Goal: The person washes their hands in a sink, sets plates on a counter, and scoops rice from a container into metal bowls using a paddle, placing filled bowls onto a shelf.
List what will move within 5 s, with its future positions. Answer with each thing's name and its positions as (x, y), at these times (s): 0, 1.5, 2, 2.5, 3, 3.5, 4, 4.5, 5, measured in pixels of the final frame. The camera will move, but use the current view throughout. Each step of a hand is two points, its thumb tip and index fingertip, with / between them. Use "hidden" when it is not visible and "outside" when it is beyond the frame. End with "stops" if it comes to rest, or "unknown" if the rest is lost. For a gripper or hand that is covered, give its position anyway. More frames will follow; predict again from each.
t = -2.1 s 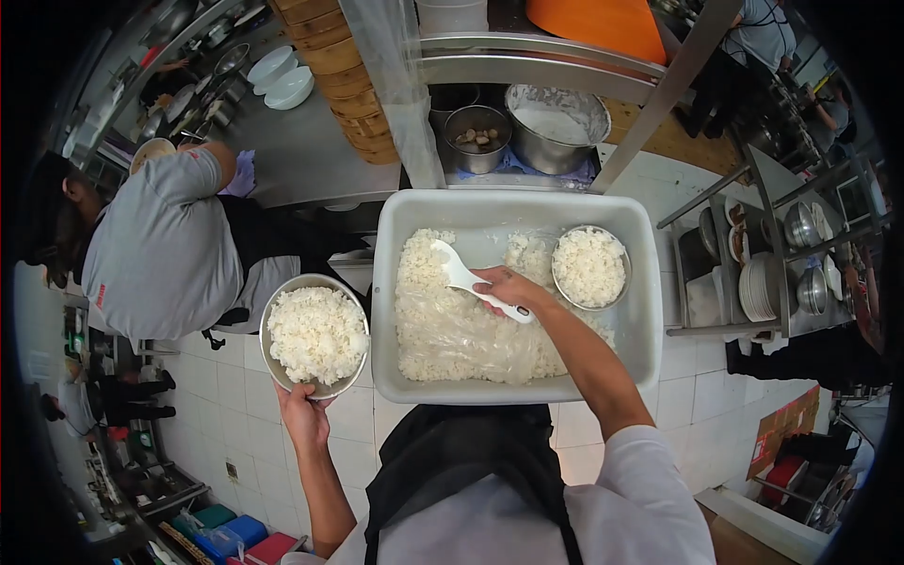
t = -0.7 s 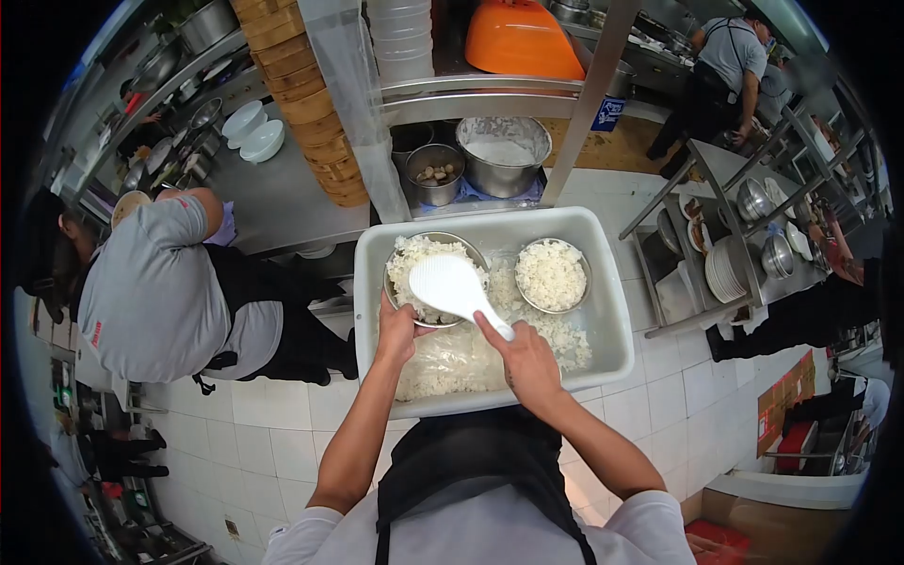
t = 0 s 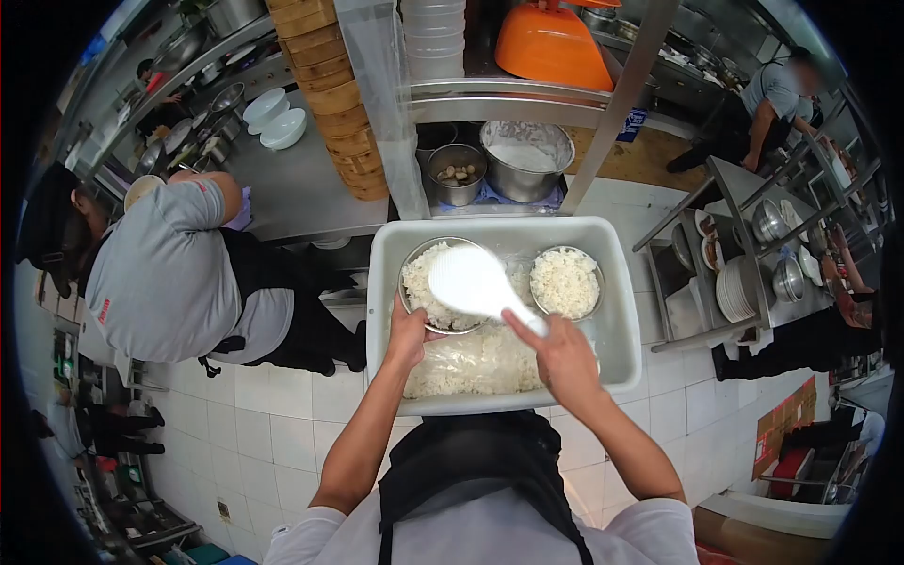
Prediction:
metal bowl of rice: (444, 285) (596, 280) (739, 96) outside outside outside outside outside (697, 31)
white rice paddle: (483, 288) (517, 323) stops
left hand: (426, 311)/(412, 277) (512, 262)/(529, 250) (548, 279)/(549, 270) (507, 338)/(501, 326) (495, 363)/(482, 358) (460, 414)/(431, 420) (468, 388)/(444, 410) (464, 392)/(437, 410) (485, 332)/(450, 308)
right hand: (548, 343)/(509, 311) (648, 299)/(643, 307) (778, 121)/(761, 121) outside outside outside outside outside (736, 43)/(722, 46)

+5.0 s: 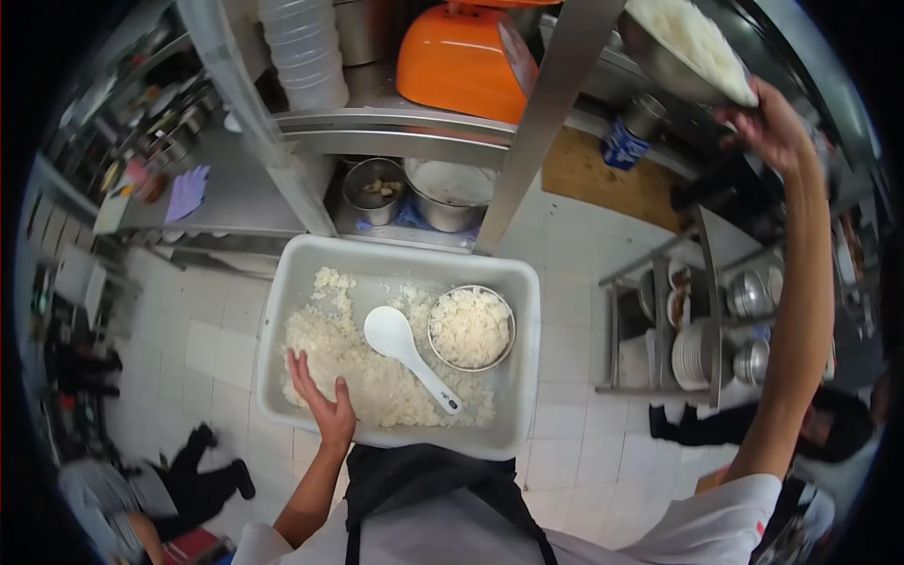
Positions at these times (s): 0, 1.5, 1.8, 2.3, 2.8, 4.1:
metal bowl of rice: (688, 51) (471, 314) stops
left hand: (337, 376)/(303, 349) (360, 385)/(372, 364) (384, 394)/(396, 389) (386, 405)/(386, 415) (394, 422)/(393, 432) (400, 435)/(398, 442)
right hand: (745, 76)/(721, 77) (467, 384)/(465, 377) (430, 418)/(415, 426) (451, 437)/(436, 447) (455, 461)/(440, 466) (466, 469)/(447, 471)

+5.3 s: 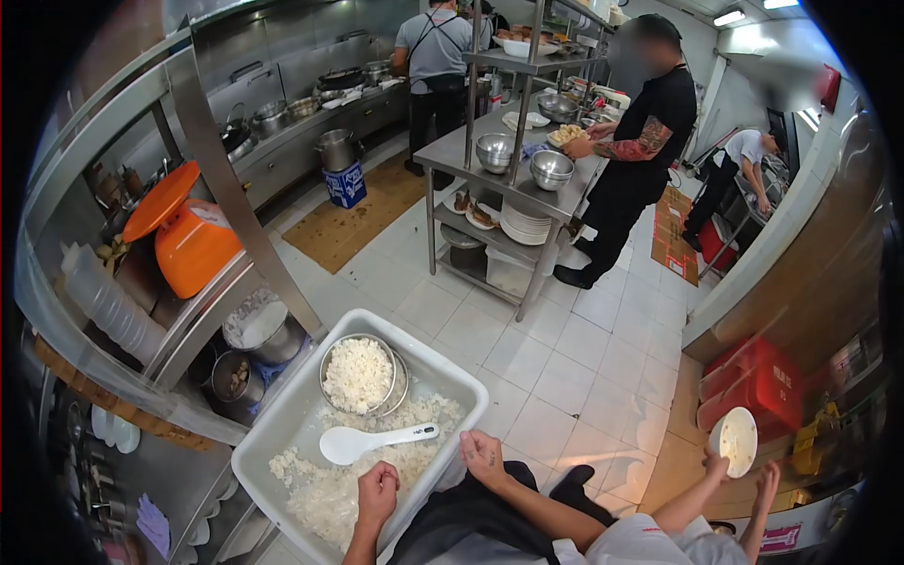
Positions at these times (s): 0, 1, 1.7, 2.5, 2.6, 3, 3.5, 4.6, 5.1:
white rice paddle: (370, 441) (364, 442) (345, 447) (342, 446) (343, 446) (351, 443) (358, 442) (370, 440) (371, 440)
clear plastic sheet: (336, 497) (336, 497) (295, 480) (267, 446) (264, 429) (311, 438) (314, 431) (316, 448) (316, 448)
left hand: (388, 471)/(396, 476) (339, 478)/(336, 479) (273, 485)/(267, 478) (248, 457)/(244, 453) (247, 449)/(242, 445) (294, 449)/(280, 435) (309, 460)/(300, 452) (327, 379)/(329, 384) (321, 387)/(328, 392)
right hand: (463, 430)/(462, 447) (405, 430)/(402, 421) (336, 474)/(329, 460) (367, 435)/(369, 431) (370, 431)/(371, 426) (386, 429)/(385, 423) (398, 433)/(399, 430) (416, 423)/(414, 421) (414, 422)/(414, 420)

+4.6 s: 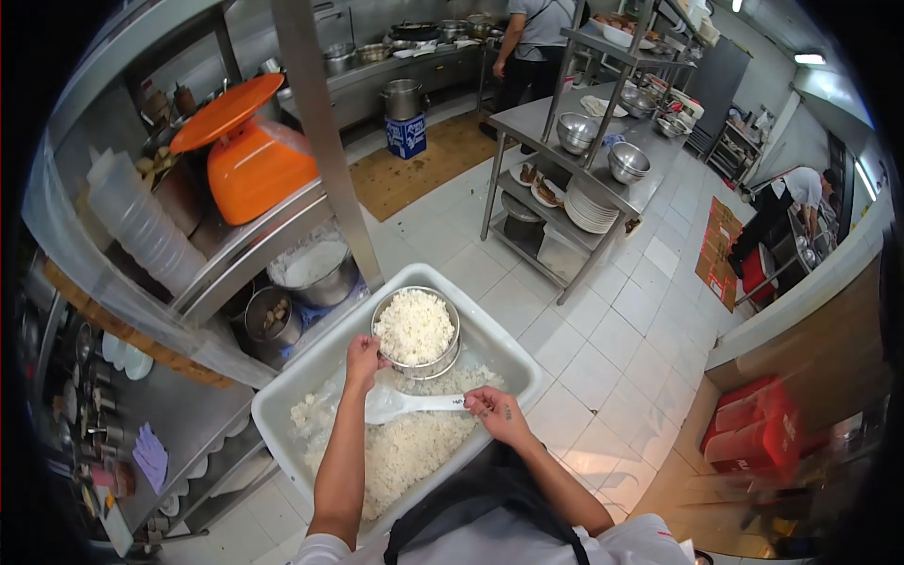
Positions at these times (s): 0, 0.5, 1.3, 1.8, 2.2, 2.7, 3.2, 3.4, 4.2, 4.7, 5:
white rice paddle: (410, 404) (409, 403) (399, 403) (399, 403) (399, 403) (399, 403) (425, 399) (428, 399) (426, 401) (448, 383) (459, 379)
left hand: (377, 333)/(377, 338) (368, 340)/(374, 346) (377, 405)/(385, 408) (449, 416)/(455, 401) (366, 513)/(353, 502) (409, 541)/(398, 537) (357, 520)/(350, 510) (338, 496)/(336, 488) (346, 393)/(338, 379) (341, 404)/(338, 384) (340, 402)/(328, 385)
right hand: (470, 396)/(467, 393) (467, 394)/(466, 392) (509, 387)/(501, 407) (495, 405)/(489, 395) (444, 416)/(428, 405) (438, 435)/(410, 432) (465, 408)/(428, 403) (462, 421)/(440, 401) (475, 433)/(462, 405) (504, 417)/(494, 390) (515, 413)/(505, 386)

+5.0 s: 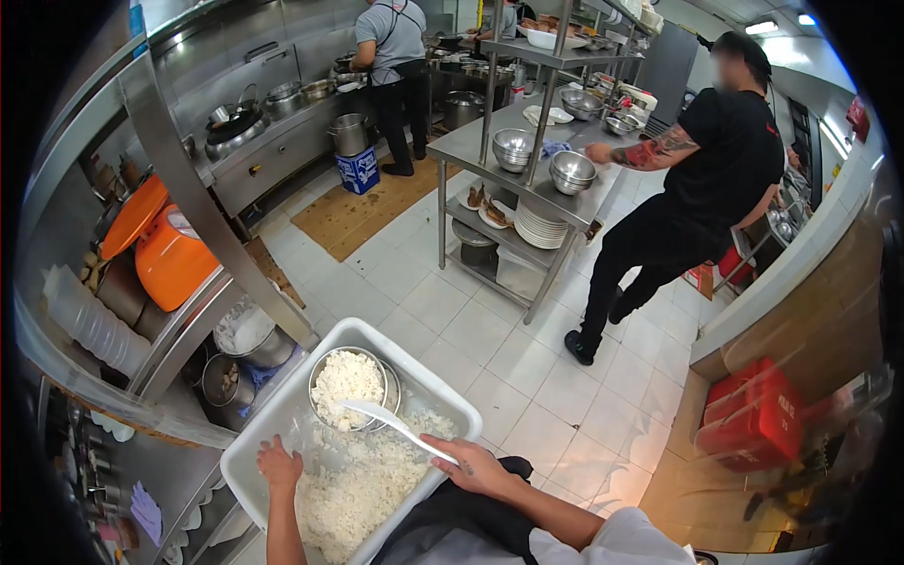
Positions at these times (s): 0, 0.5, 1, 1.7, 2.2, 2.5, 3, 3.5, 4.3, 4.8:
white rice paddle: (395, 424) (394, 426) (396, 431) (392, 431) (391, 431) (391, 431) (385, 443) (387, 449) (404, 444) (430, 428)
left hand: (293, 453)/(280, 438) (306, 449)/(303, 443) (313, 447)/(312, 447) (322, 469)/(323, 467) (326, 465)/(327, 463) (325, 464)/(326, 466) (317, 466)/(322, 476) stops
right hand: (438, 458)/(426, 434) (441, 461)/(428, 438) (444, 466)/(431, 443) (441, 466)/(427, 442) (438, 463)/(423, 440) (437, 464)/(422, 440) (436, 469)/(419, 449) (436, 471)/(419, 453) (457, 460)/(434, 449) (440, 455)/(435, 437)

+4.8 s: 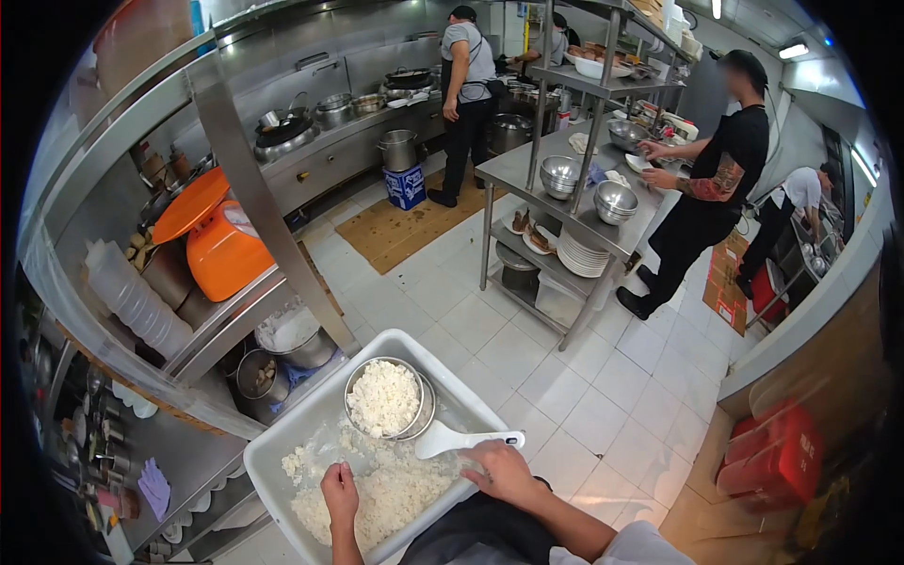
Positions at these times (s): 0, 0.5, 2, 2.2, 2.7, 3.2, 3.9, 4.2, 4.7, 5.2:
left hand: (343, 461)/(343, 476) (305, 475)/(309, 488) (276, 507)/(267, 513) (276, 508)/(270, 513) (278, 508)/(274, 514) (278, 508)/(274, 513) (270, 495)/(270, 498) (269, 494)/(268, 498) (270, 495)/(268, 499) (270, 489)/(267, 490)
right hand: (469, 467)/(466, 449) (486, 413)/(489, 397) (487, 415)/(487, 404) (488, 415)/(488, 404) (487, 415)/(487, 404) (487, 415)/(487, 404) (457, 405)/(462, 392) stops

